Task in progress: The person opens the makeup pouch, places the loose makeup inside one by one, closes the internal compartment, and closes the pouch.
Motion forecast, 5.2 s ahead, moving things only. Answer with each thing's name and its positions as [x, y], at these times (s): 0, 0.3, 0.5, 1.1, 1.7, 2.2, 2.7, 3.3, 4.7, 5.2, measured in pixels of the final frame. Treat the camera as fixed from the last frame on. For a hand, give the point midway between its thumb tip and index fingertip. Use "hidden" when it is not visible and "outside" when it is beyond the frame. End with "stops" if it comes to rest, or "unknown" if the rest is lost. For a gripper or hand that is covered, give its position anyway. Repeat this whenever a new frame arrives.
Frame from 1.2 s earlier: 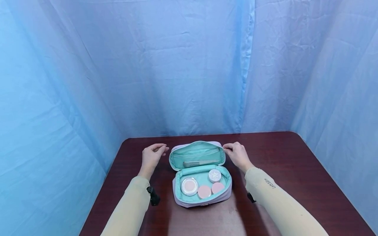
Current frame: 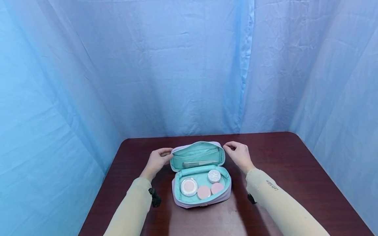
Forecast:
left hand: [175, 152] [175, 152] [175, 152] [175, 153] [177, 155] [178, 156] [180, 157] stops

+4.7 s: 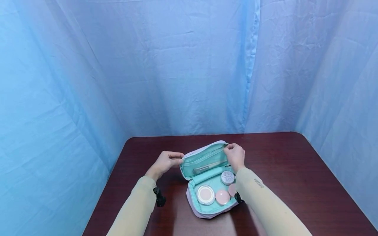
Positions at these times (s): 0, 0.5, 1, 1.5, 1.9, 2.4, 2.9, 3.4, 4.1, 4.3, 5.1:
right hand: [227, 149] [227, 146] [227, 146] [227, 146] [224, 148] [222, 149] [220, 150] [219, 150] [218, 151] [216, 152] [209, 155]

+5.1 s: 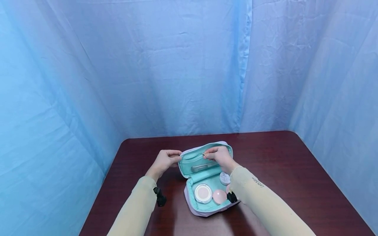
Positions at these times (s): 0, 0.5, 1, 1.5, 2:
right hand: [204, 155] [201, 156] [197, 157] [191, 159] [190, 158]

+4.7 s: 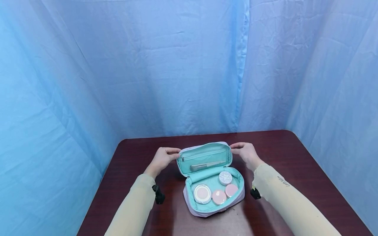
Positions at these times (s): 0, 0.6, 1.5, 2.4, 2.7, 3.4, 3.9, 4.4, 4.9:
left hand: [182, 153] [180, 147] [177, 149] [178, 160] [179, 163] [182, 166] [182, 165] [182, 174] [180, 176]
right hand: [231, 148] [230, 147] [228, 149] [231, 154] [231, 156] [234, 164] [234, 169] [234, 170] [234, 165]

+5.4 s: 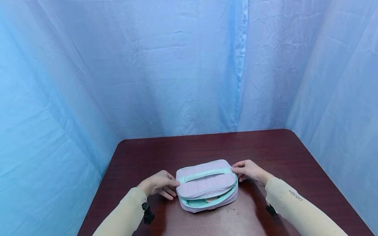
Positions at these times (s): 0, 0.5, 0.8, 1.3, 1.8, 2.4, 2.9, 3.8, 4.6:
lilac makeup pouch with mint lining: [207, 185] [204, 183] [199, 181] [196, 181] [196, 182] [197, 181] [196, 181] [196, 183] [198, 180]
left hand: [181, 184] [180, 173] [177, 167] [173, 165] [170, 174] [168, 169] [170, 163] [168, 169] [177, 166]
right hand: [231, 169] [230, 173] [226, 176] [223, 180] [227, 171] [222, 169] [220, 173] [223, 177] [219, 175]

